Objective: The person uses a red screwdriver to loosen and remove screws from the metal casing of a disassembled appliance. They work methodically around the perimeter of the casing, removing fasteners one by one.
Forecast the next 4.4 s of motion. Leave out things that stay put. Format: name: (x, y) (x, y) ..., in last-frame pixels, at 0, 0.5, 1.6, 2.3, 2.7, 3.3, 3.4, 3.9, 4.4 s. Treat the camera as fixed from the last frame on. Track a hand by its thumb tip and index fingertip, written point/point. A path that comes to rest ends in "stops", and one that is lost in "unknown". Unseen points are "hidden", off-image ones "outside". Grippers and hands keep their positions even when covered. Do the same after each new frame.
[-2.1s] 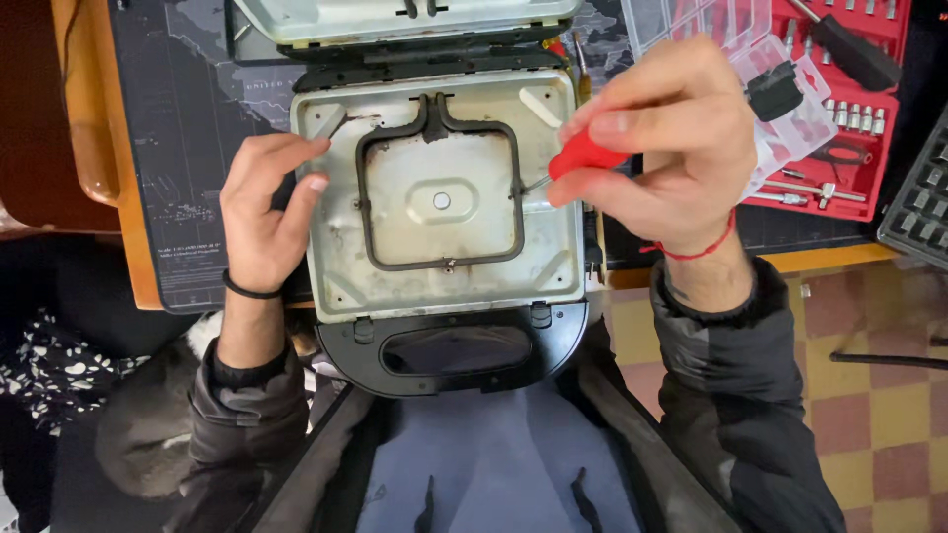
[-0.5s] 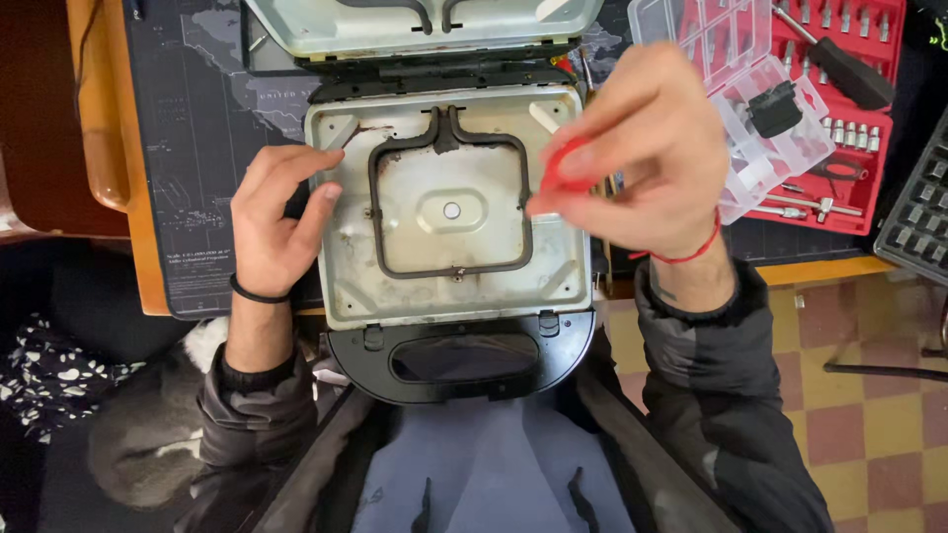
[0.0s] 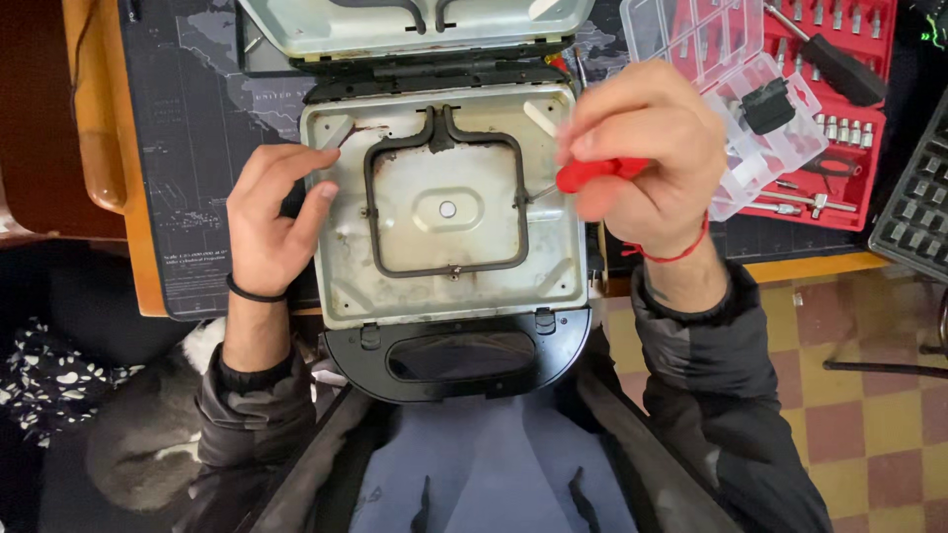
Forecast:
red-handled screwdriver: (581, 175) (628, 151) (564, 175) (554, 187) (562, 165) (590, 169) (570, 182) (590, 158) (568, 173)
right hand: (584, 209)/(580, 150) (565, 134)/(605, 129) (567, 166)/(528, 178) (584, 171)/(517, 158) (594, 146)/(537, 119) (563, 154)/(630, 144) (607, 208)/(583, 140) (572, 155)/(621, 128) (540, 186)/(595, 165)

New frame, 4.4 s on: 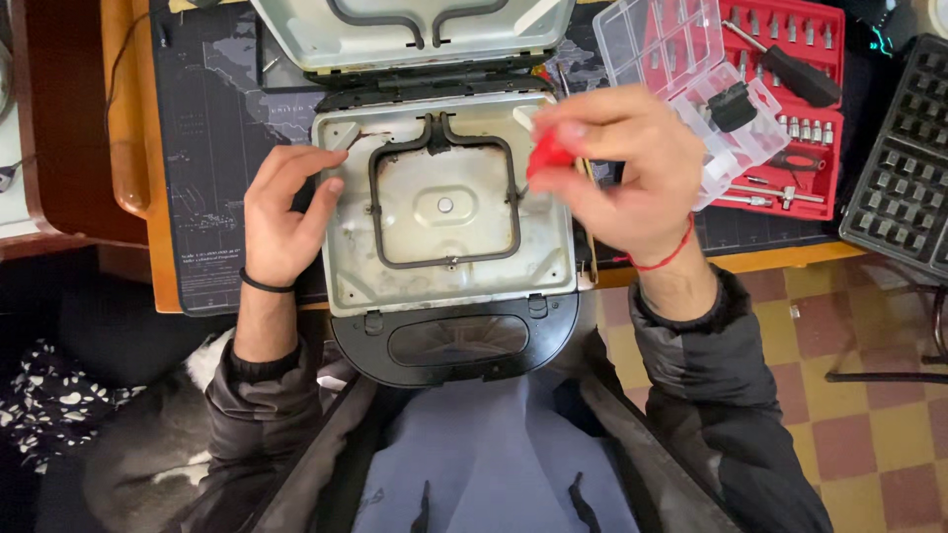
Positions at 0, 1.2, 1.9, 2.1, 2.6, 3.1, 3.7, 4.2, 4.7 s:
red-handled screwdriver: (548, 155) (887, 161) (836, 192) (860, 179) (791, 148) (585, 134) (482, 158) (466, 153) (481, 145)
small metal screw: hidden hidden hidden hidden (605, 177) (436, 199) (374, 203) stops
left hand: (335, 176)/(341, 159) (324, 180)/(329, 163) (434, 199)/(445, 191) (464, 198)/(473, 192) (538, 209)/(563, 172) (437, 203)/(443, 198) (359, 200)/(368, 204) (360, 197)/(358, 215) (366, 206)/(367, 220)
right hand: (525, 171)/(570, 146) outside (863, 219)/(936, 168) (905, 203)/outside (876, 155)/(906, 95) (650, 130)/(671, 59) (515, 169)/(548, 93) (492, 154)/(514, 90) (512, 142)/(539, 82)

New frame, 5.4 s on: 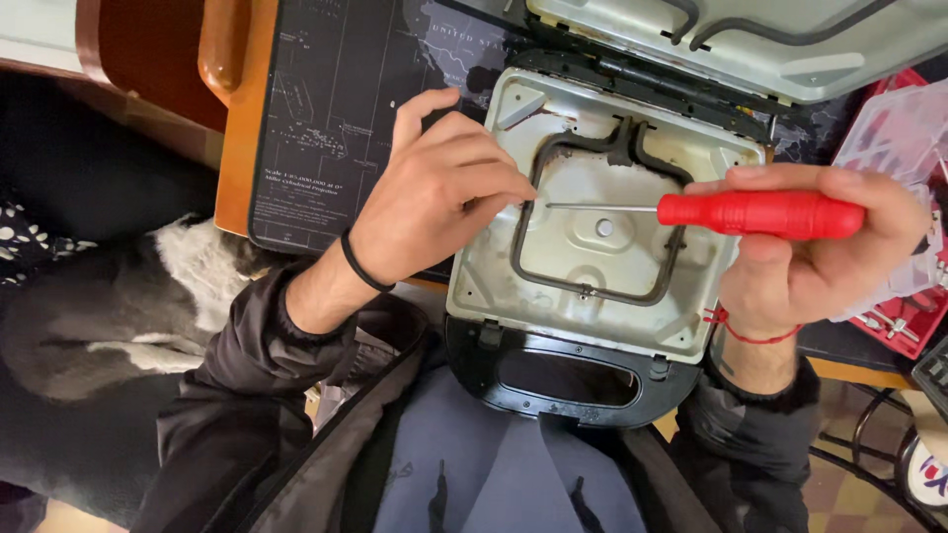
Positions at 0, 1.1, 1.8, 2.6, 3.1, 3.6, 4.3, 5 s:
red-handled screwdriver: (708, 210) (710, 202) (689, 208) (675, 200) (670, 200) (647, 204) (594, 193) (587, 203)
left hand: (521, 185)/(530, 199) (526, 192)/(528, 168) (520, 196)/(530, 187) (505, 215)/(528, 169) (503, 215)/(527, 150) (508, 214)/(521, 137) (512, 213)/(521, 144) (504, 193)/(524, 177)
right hand: (766, 240)/(838, 186) (775, 238)/(843, 170) (719, 229)/(811, 171) (698, 243)/(787, 156) (692, 235)/(779, 160) (644, 241)/(727, 164) (577, 230)/(619, 157) (583, 229)/(609, 199)

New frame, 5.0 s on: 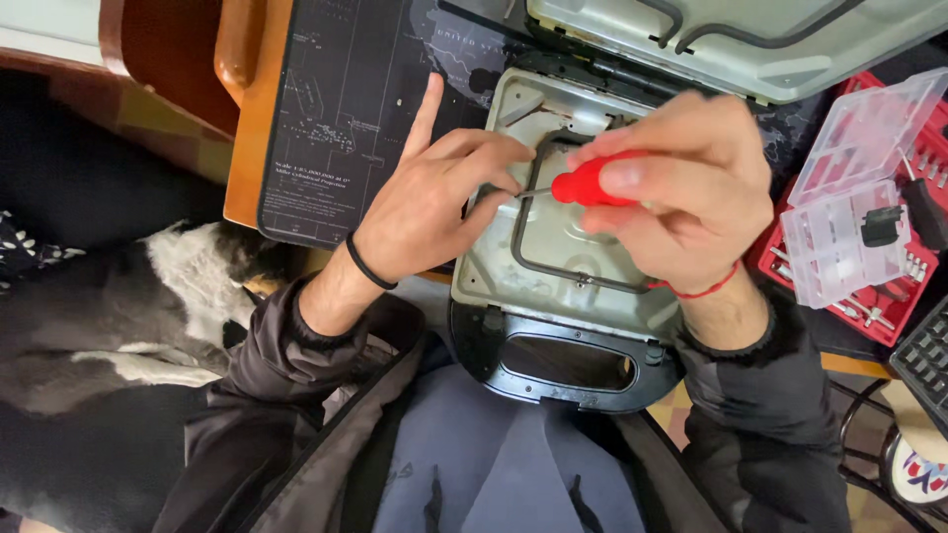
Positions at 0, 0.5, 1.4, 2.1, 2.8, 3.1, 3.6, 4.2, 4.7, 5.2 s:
red-handled screwdriver: (585, 184) (589, 157) (600, 158) (596, 166) (595, 173) (593, 172) (602, 173) (594, 165) (573, 192) (590, 178)
left hand: (503, 185)/(522, 170) (493, 162)/(510, 142) (486, 153)/(506, 118) (489, 154)/(514, 136) stops
right hand: (581, 208)/(605, 178) (585, 179)/(621, 110) (645, 185)/(653, 123) (618, 208)/(641, 130) (574, 220)/(639, 155) (563, 218)/(641, 151) (601, 229)/(656, 160) (619, 175)/(649, 152) (614, 203)/(572, 178) (602, 191)/(629, 147)

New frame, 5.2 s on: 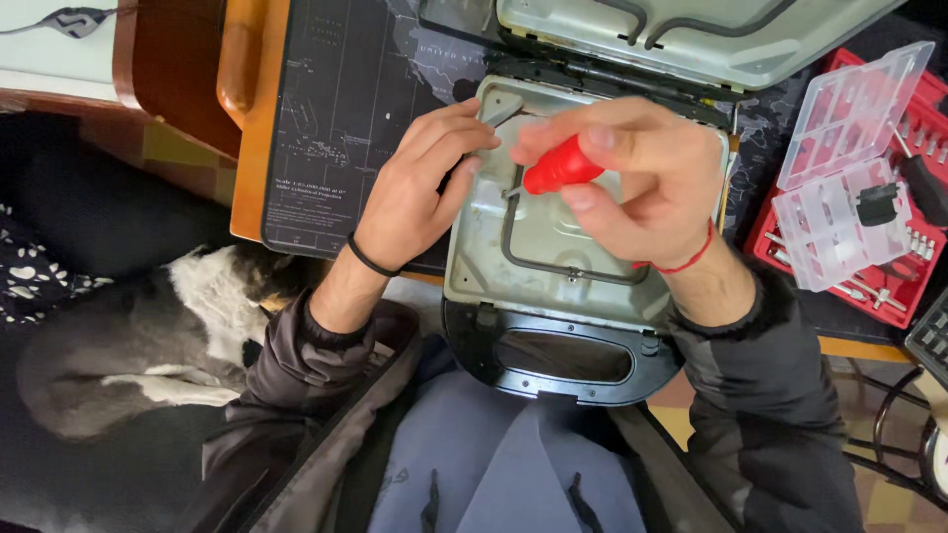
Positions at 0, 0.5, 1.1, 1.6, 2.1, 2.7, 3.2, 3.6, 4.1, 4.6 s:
red-handled screwdriver: (554, 169) (560, 163) (552, 164) (553, 170) (547, 181) (577, 166) (720, 189) (944, 284) outside outside
left hand: (473, 157)/(494, 142) (473, 157)/(494, 142) (476, 155)/(494, 143) (477, 158)/(495, 146) (477, 159)/(495, 146) (481, 185)/(500, 172) (487, 213)/(506, 200) (491, 213)/(507, 200) (489, 174)/(478, 118) (501, 174)/(501, 160)
right hand: (571, 181)/(582, 136) (540, 203)/(598, 139) (542, 190)/(587, 137) (520, 207)/(588, 143) (515, 206)/(550, 150) (546, 194)/(596, 124) (745, 209)/(783, 121) outside outside outside

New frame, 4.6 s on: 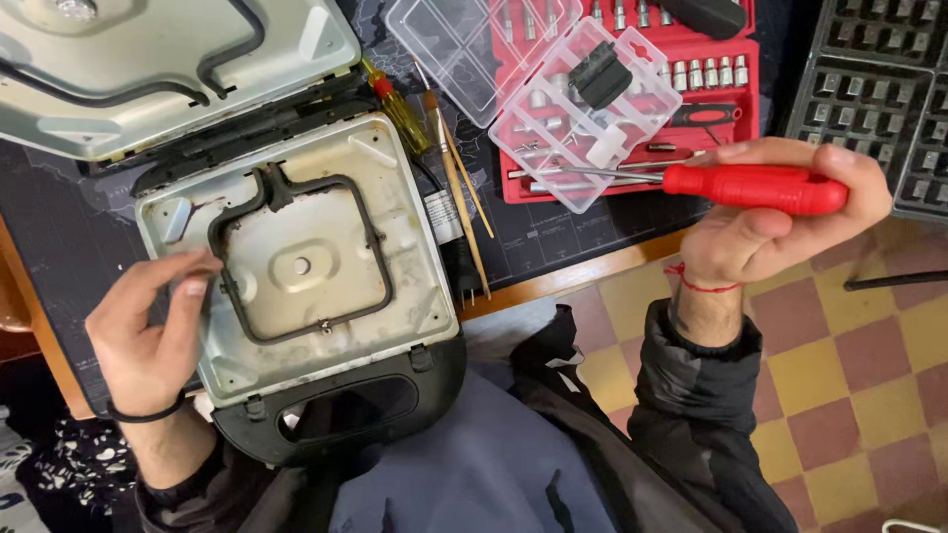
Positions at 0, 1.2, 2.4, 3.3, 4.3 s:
red-handled screwdriver: (708, 182) (439, 226) (431, 289) (406, 305) (382, 309)
small metal screw: hidden (314, 314) (289, 339) (275, 347) (292, 352)
left hand: (198, 274)/(203, 257) (284, 346)/(274, 296) (281, 334)/(295, 324) (278, 328)/(283, 327) (288, 323)/(282, 305)
right hand: (780, 229)/(823, 154) (505, 216)/(501, 143) (484, 308)/(505, 234) (471, 319)/(476, 251) (410, 316)/(414, 242)

